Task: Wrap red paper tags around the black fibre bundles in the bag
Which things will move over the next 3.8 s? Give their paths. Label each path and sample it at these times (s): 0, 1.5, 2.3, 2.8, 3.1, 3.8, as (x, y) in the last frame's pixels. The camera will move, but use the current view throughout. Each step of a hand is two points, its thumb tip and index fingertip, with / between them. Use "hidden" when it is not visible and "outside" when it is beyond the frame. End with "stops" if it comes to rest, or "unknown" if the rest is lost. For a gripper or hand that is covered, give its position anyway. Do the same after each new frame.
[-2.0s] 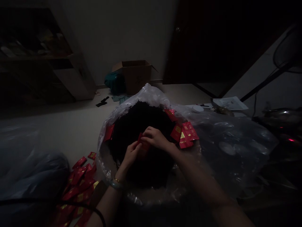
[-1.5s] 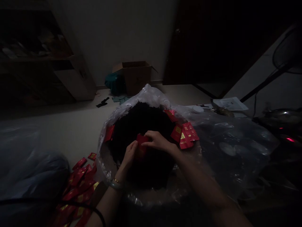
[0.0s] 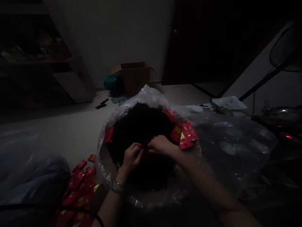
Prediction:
left hand: (142, 151)/(142, 153) (150, 159)/(147, 156) (148, 154)/(145, 150) (150, 164)/(149, 156) (148, 160)/(147, 151) (146, 154)/(143, 149)
right hand: (148, 150)/(151, 151) (143, 144)/(144, 144) (142, 144)/(142, 137) (151, 154)/(143, 154) (147, 152)/(144, 153) (143, 135)/(141, 133)

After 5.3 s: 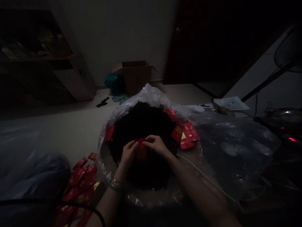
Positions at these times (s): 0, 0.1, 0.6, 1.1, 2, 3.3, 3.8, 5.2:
red packet with gold label: (141, 150) (141, 151) (144, 157) (141, 155) (141, 160) (141, 159) (140, 159) (144, 163)
black handheld heat sealer with white cord: hidden hidden hidden (157, 142) (143, 148) (147, 147) (146, 147) (144, 148)
left hand: (139, 142)/(139, 142) (139, 142)/(138, 142) (142, 145)/(142, 144) (146, 148)/(145, 147) (147, 153)/(147, 149) (142, 143)/(143, 147) (142, 144)/(142, 149) (147, 152)/(145, 144)
right hand: (142, 143)/(143, 142) (142, 142)/(144, 143) (143, 143)/(142, 145) (157, 146)/(159, 135) (149, 151)/(144, 149) (149, 150)/(144, 146) (145, 149)/(142, 147) (146, 150)/(143, 146)

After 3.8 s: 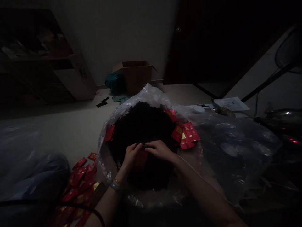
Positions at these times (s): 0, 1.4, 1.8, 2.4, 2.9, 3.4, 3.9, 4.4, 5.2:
red packet with gold label: (141, 159) (145, 163) (140, 157) (142, 160) (127, 143) hidden hidden hidden hidden
red packet with gold label: (177, 133) (177, 133) (177, 133) (177, 133) (177, 133) (177, 133) (178, 132) (146, 143) (145, 144)
black handheld heat sealer with white cord: (146, 147) (144, 148) (149, 138) hidden hidden (153, 142) stops
left hand: (142, 144)/(142, 149) (147, 152)/(146, 145) (143, 145)/(142, 144) (141, 144)/(140, 149) (135, 138)/(143, 140) (143, 143)/(144, 143) (144, 145)/(145, 143) (146, 146)/(146, 147) (145, 147)/(147, 148)
right hand: (145, 149)/(143, 147) (147, 150)/(144, 147) (149, 141)/(148, 137) (141, 145)/(142, 147) (142, 132)/(139, 131) (178, 141)/(176, 131) (178, 132)/(176, 131) (149, 138)/(145, 129) (150, 137)/(151, 137)

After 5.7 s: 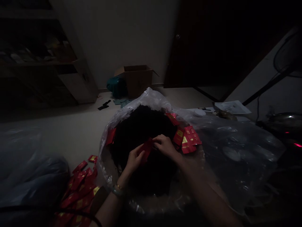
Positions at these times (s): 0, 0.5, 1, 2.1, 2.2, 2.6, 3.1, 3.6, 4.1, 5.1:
red packet with gold label: (147, 149) (147, 149) (148, 149) (149, 152) (147, 153) (145, 152) (143, 154) (140, 150) (137, 148) (139, 149)
left hand: (145, 151)/(146, 144) (144, 150)/(145, 150) (144, 150)/(144, 148) (145, 156)/(147, 146) (143, 156)/(146, 146) (143, 155)/(144, 146) (143, 155)/(144, 149) (144, 151)/(139, 145) (141, 148)/(135, 143) (144, 150)/(138, 144)
right hand: (154, 142)/(150, 142) (152, 147)/(151, 146) (149, 148)/(148, 146) (146, 146)/(142, 154) unknown

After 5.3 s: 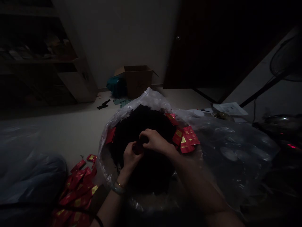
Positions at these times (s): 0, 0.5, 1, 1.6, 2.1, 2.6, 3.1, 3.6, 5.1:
red packet with gold label: (137, 148) (137, 149) (136, 148) (136, 148) (137, 148) (137, 149) (144, 147) (144, 146) (147, 149)
left hand: (142, 150)/(138, 143) (143, 150)/(137, 143) (141, 148)/(134, 141) (141, 148)/(135, 142) (142, 150)/(136, 142) (143, 151)/(137, 141) (148, 157)/(144, 144) (146, 151)/(147, 149) (149, 157)/(148, 151)
right hand: (143, 144)/(139, 139) (141, 147)/(139, 148) unknown

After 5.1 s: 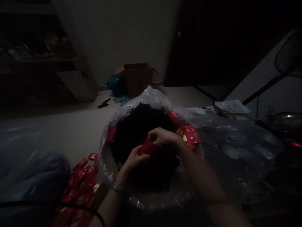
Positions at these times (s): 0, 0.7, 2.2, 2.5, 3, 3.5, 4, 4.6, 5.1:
red packet with gold label: (148, 148) (142, 145) (142, 151) (142, 153) (142, 148) (141, 148) (141, 148) (144, 160) (142, 154)
left hand: (150, 156)/(149, 149) (146, 150)/(145, 145) (140, 144)/(138, 144) (141, 145)/(141, 143) (147, 152)/(145, 142) (147, 151)/(143, 141) (141, 144)/(142, 143) (145, 147)/(144, 147) (148, 150)/(146, 148)
right hand: (151, 145)/(149, 145) (139, 142)/(142, 138) (142, 144)/(143, 142) (144, 144)/(144, 145) (146, 150)/(142, 141) (145, 144)/(144, 145) (144, 145)/(143, 145) (144, 146)/(145, 146) (151, 139)/(150, 138)

